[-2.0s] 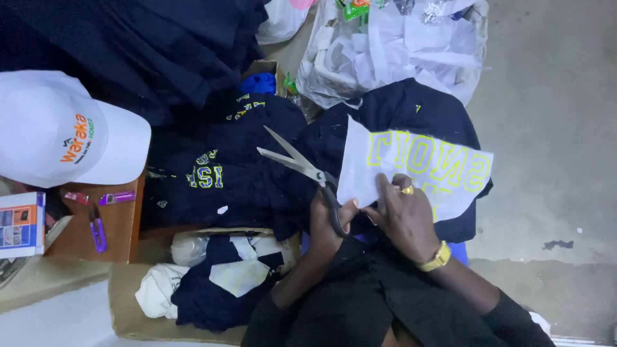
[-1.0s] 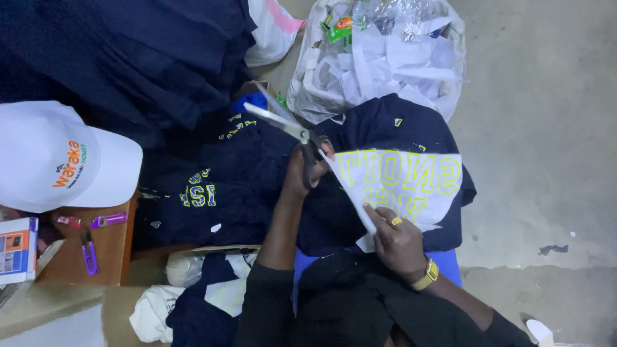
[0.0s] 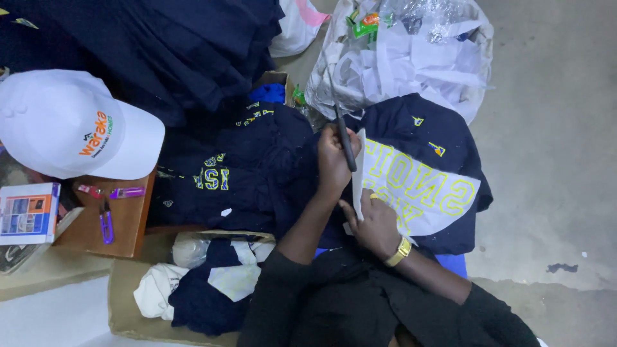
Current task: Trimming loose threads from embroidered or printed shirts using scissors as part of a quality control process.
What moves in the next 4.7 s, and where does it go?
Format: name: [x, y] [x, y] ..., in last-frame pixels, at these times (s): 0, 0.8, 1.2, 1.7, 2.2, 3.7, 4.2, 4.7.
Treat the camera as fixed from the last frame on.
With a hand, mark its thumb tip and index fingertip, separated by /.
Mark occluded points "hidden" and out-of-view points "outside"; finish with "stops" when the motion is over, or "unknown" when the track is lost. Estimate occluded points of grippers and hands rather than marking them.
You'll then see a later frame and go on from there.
large dark-handled scissors: [338, 114] [357, 252] [371, 228] [372, 224] [370, 219] [141, 332] [271, 198] [361, 238]
white embroidery backing piece: [363, 178] [441, 170] [437, 180] [428, 194] [404, 203] [497, 178] [445, 132] [404, 66]
navy shirt with white backing: [410, 149] [374, 169] [370, 165] [370, 165] [370, 159] [255, 230] [240, 256] [240, 256]
left hand: [352, 135]/[347, 136] [346, 279]/[342, 273] [361, 261]/[355, 249] [364, 261]/[355, 248] [369, 253]/[359, 241] [162, 327]/[156, 297] [281, 226]/[274, 221] [335, 255]/[340, 233]
right hand: [341, 206]/[363, 195] [415, 199]/[419, 196] [409, 207]/[407, 208] [395, 217]/[396, 221] [376, 220]/[378, 225] [462, 193]/[445, 198] [445, 148]/[437, 146] [427, 43]/[413, 52]

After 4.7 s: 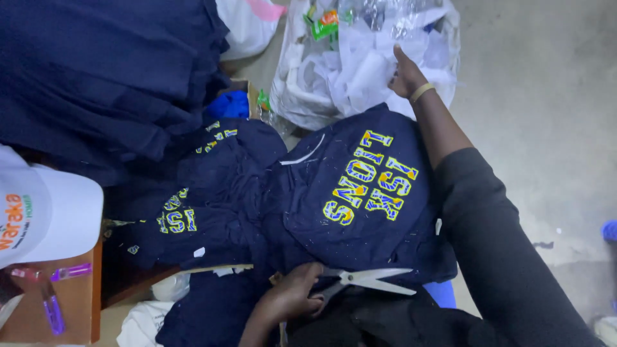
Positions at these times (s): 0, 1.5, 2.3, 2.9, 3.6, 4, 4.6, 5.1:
large dark-handled scissors: [345, 279] [343, 295] stops
navy ISK LIONS shirt: [366, 188] [382, 206] [381, 207] [385, 210] [384, 211] [388, 211] [387, 213] [378, 215]
left hand: [319, 302]/[322, 275] [373, 200]/[384, 191] [378, 187]/[379, 188] [377, 191]/[379, 192] [380, 186]/[377, 186] [396, 198]/[394, 188] [397, 194]/[395, 192] [318, 214]/[313, 199]
right hand: [393, 47]/[380, 55] [432, 207]/[429, 206] [415, 223]/[401, 210] [414, 227]/[401, 210] [411, 233]/[400, 211] [412, 236]/[401, 210] [409, 237]/[398, 210] [418, 228]/[405, 210]

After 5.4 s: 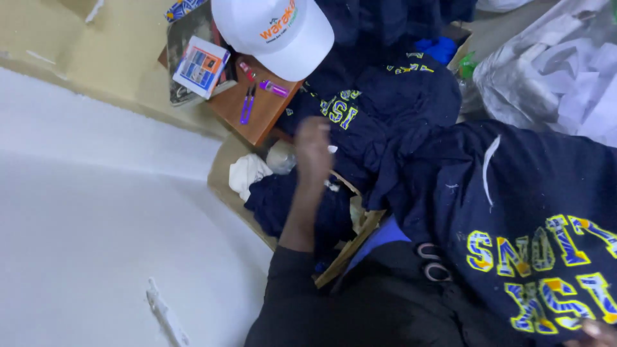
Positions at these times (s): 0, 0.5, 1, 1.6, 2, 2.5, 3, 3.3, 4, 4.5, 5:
navy ISK LIONS shirt: [530, 236] [515, 240] [551, 242] [575, 240] [576, 239] [578, 239] [573, 231] [567, 232] [563, 232] [568, 233] [554, 232]
purple thread snips: [248, 105] [249, 111] [557, 233] [566, 229] [567, 224] [567, 229] [548, 248] [550, 248] [567, 242] [575, 247] [587, 245]
left hand: [327, 128]/[327, 122] [353, 109]/[358, 103] [553, 244]/[578, 225] [556, 236]/[577, 223] [559, 232]/[580, 223] [558, 236]/[575, 227] [548, 266]/[572, 248] [537, 256]/[560, 245] [552, 245]/[568, 239] [564, 244]/[573, 245] [577, 245]/[577, 245]
right hand: [557, 261]/[542, 244] [541, 290]/[544, 259] [562, 299]/[570, 262] [577, 296]/[593, 269] [578, 298]/[594, 268] [581, 297]/[601, 268] [612, 278]/[603, 258] outside/[590, 259] [607, 275]/[582, 255] [605, 275]/[587, 253] [586, 280]/[575, 259]

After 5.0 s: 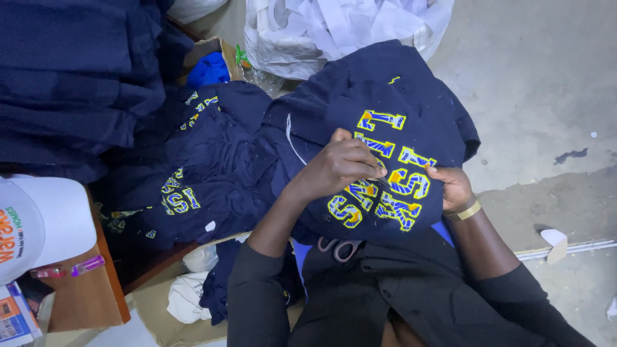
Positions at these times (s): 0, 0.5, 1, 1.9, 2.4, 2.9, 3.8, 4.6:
navy ISK LIONS shirt: [381, 152] [380, 156] [379, 161] [377, 161] [377, 165] [375, 166] [364, 171] [371, 177]
purple thread snips: [379, 177] [366, 194] [374, 193] [376, 208] [381, 211] [379, 212] [391, 219] [382, 217]
left hand: [379, 176]/[381, 175] [385, 195]/[374, 175] [384, 196]/[378, 182] [387, 207]/[379, 190] [389, 214]/[380, 202] [384, 213]/[379, 204] [390, 225]/[385, 214] [383, 225]/[387, 213]
right hand: [425, 167]/[407, 159] [424, 178]/[408, 166] [425, 180]/[412, 165] [425, 185]/[413, 168] [426, 184]/[411, 177] [425, 187]/[410, 180] [420, 204]/[414, 180] [407, 193]/[413, 176]

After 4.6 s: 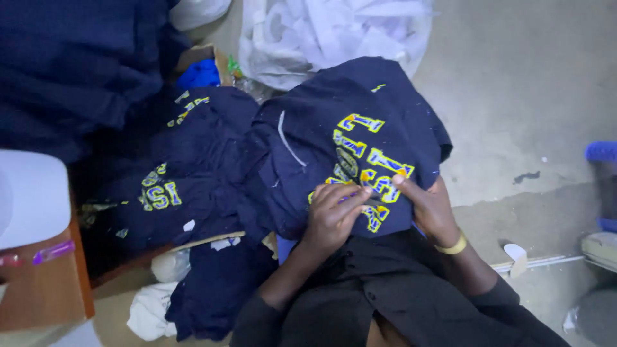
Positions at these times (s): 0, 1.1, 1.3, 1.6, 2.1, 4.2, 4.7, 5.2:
purple thread snips: [366, 197] [366, 189] [368, 188] [372, 185] [377, 186] outside outside outside
left hand: [367, 206]/[372, 192] [368, 192]/[370, 188] [368, 189]/[371, 188] [369, 191]/[371, 182] [370, 189]/[377, 180] outside outside outside

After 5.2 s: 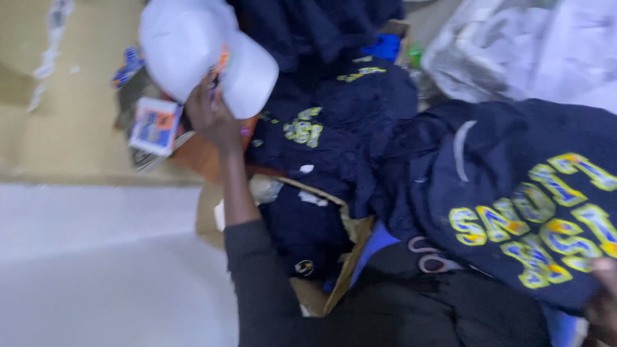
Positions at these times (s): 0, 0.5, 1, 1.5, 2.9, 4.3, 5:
navy ISK LIONS shirt: hidden [533, 206] [549, 197] [568, 202] [546, 202] [552, 197] [549, 196]
purple thread snips: [213, 89] [479, 268] [451, 235] [473, 273] [480, 234] stops
left hand: [220, 86]/[208, 76] [495, 280]/[514, 298] [454, 233]/[474, 215] [485, 256]/[488, 247] [488, 236]/[486, 213] [489, 242]/[492, 220] [488, 242]/[489, 224]

